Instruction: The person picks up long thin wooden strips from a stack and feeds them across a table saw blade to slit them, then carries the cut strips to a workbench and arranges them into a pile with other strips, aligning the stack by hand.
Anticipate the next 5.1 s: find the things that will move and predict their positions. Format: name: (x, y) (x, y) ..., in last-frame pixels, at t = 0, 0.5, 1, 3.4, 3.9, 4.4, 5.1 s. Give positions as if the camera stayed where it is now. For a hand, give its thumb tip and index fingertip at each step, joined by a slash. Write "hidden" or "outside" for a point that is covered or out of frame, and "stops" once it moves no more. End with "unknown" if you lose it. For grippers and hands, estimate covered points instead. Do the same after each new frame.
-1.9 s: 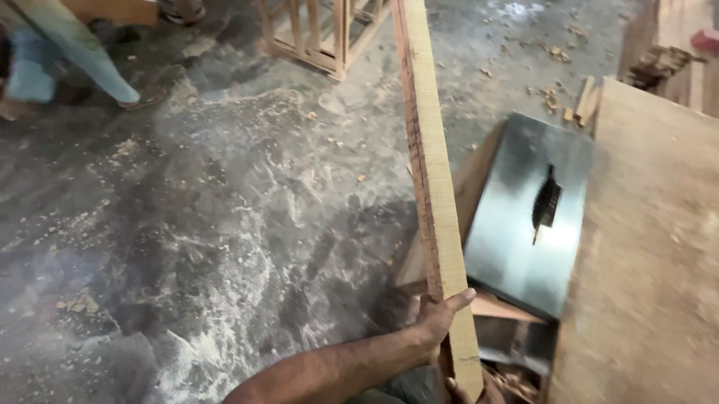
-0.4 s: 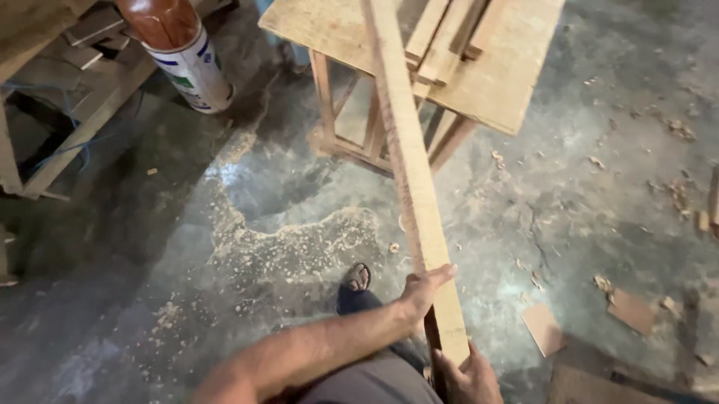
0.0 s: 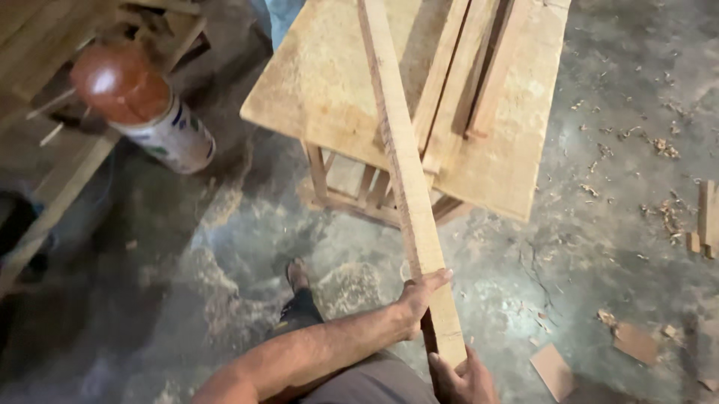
long thick wooden batten: (411, 191) (362, 49) outside (417, 3) (412, 0) outside (431, 9)
left hand: (448, 272)/(450, 275) (383, 152)/(387, 169) (400, 92)/(401, 110) unknown
right hand: (435, 356)/(451, 344) (353, 216)/(375, 220) (360, 136)/(388, 139) (397, 83)/(422, 58) (402, 83)/(416, 67) (395, 94)/(414, 77) (354, 212)/(368, 213)

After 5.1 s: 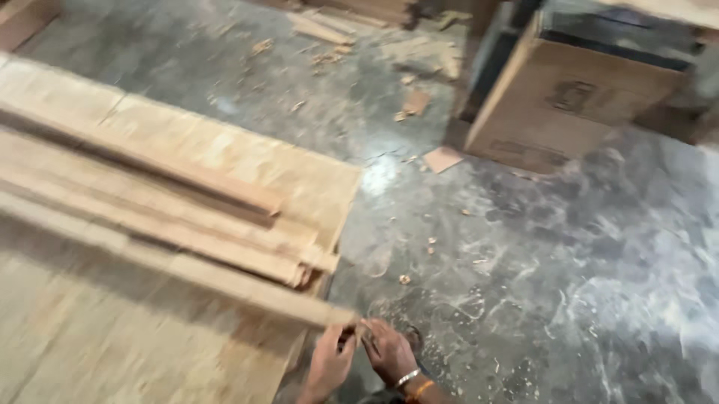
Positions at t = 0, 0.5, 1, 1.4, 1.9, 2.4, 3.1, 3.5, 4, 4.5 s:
pale rough-edged wooden strip: hidden hidden hidden outside outside outside outside outside outside (617, 1)
left hand: (353, 340)/(352, 329) (521, 281)/(520, 274) (614, 231)/(613, 230) (700, 169)/(696, 173) outside outside outside outside outside outside
right hand: (363, 336)/(363, 320) (548, 292)/(548, 281) (629, 240)/(631, 234) (702, 196)/(707, 190) outside outside outside outside outside outside

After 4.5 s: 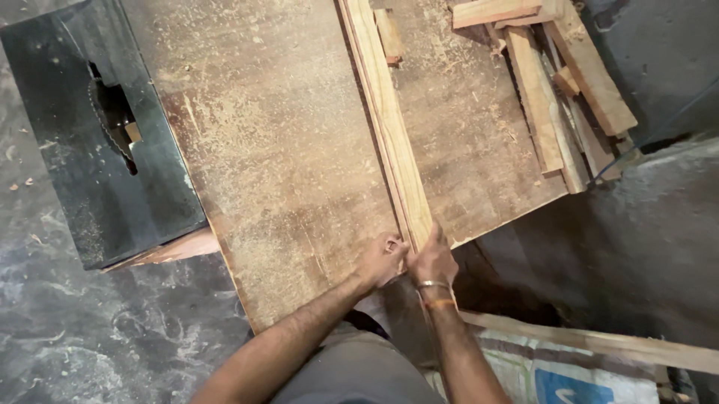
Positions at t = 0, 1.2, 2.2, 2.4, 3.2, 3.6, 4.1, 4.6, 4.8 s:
pale rough-edged wooden strip: (395, 146) (183, 136) outside outside outside outside outside outside outside
reddish wooden strip: (386, 148) (120, 172) outside outside outside outside outside outside outside
smooth tan wooden strip: (381, 150) (116, 181) outside outside outside outside outside outside outside
left hand: (405, 245)/(398, 243) (199, 296)/(211, 281) outside outside outside outside outside outside outside
right hand: (404, 247)/(438, 220) (276, 329)/(291, 283) outside outside outside outside outside outside outside

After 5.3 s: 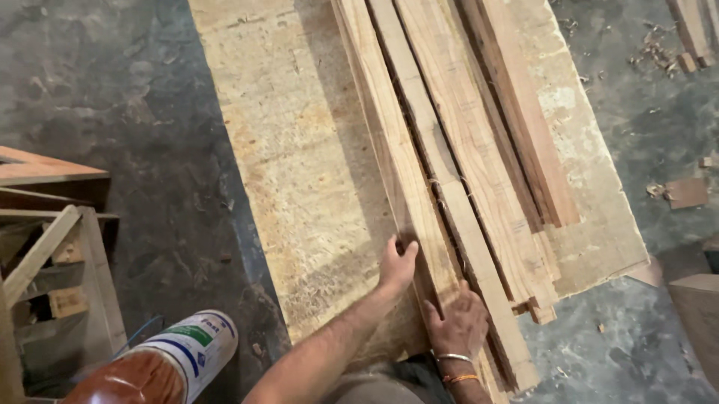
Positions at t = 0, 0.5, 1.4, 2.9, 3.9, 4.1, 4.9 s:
pale rough-edged wooden strip: (407, 163) (410, 167) (383, 128) (374, 100) (413, 83) (362, 97) (343, 152)
reddish wooden strip: (397, 166) (399, 172) hidden hidden hidden hidden (539, 328)
left hand: (414, 245)/(394, 236) (422, 260)/(403, 249) (421, 216)/(413, 205) (447, 293)/(430, 283) (503, 399)/(533, 369) (409, 293)/(420, 295) (433, 318)/(422, 297)
right hand: (429, 304)/(465, 282) (431, 316)/(462, 301) (433, 342)/(460, 317) (437, 342)/(461, 322) outside (476, 396)/(481, 352) outside

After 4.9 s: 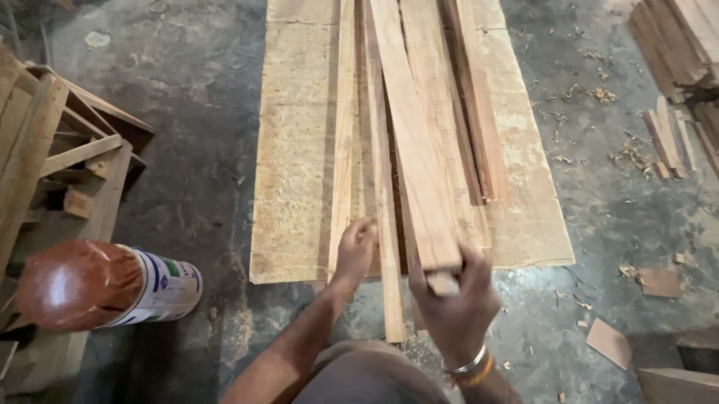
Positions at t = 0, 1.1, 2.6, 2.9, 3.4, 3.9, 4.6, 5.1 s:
reddish wooden strip: (410, 118) (371, 126) (318, 72) (326, 110) (317, 117) (288, 97) outside (205, 64)
left hand: (373, 228)/(371, 220) (389, 212)/(391, 209) (328, 100)/(310, 78) (307, 145)/(297, 119) (266, 95)/(236, 65) (306, 92)/(310, 92) outside (225, 88)/(237, 92)
right hand: (414, 263)/(456, 246) (387, 248)/(385, 256) (295, 199)/(298, 184) (469, 115)/(483, 63) (388, 219)/(408, 221) (310, 260)/(315, 253) (118, 90)/(143, 65) (216, 190)/(216, 161)

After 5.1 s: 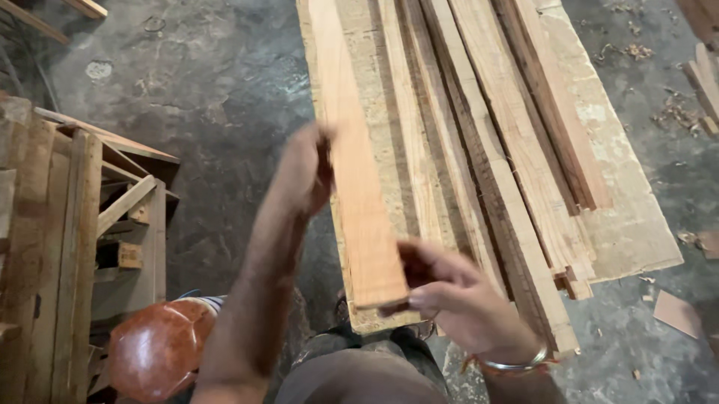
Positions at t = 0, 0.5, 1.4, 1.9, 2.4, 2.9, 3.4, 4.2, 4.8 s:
pale rough-edged wooden strip: (411, 129) (415, 144) (515, 105) (586, 72) (500, 150) (588, 215) stops
reddish wooden strip: (346, 129) (344, 143) (430, 149) stops
smooth tan wooden strip: (454, 157) (454, 157) (465, 228) (447, 158) (459, 114) (573, 86) (482, 116) (523, 78) (450, 124)
left hand: (329, 136)/(344, 139) (374, 247)/(351, 226) (520, 207)/(519, 202) (587, 175)/(594, 161) (436, 271)/(437, 268) (452, 296)/(432, 281) (495, 264)/(510, 262) (635, 167)/(682, 133) (485, 198)/(478, 210)
right hand: (414, 290)/(381, 244) (414, 295)/(418, 283) (488, 316)/(501, 293) (475, 335)/(497, 291) (503, 323)/(512, 298) outside (600, 351)/(580, 276) outside (538, 335)/(532, 298)

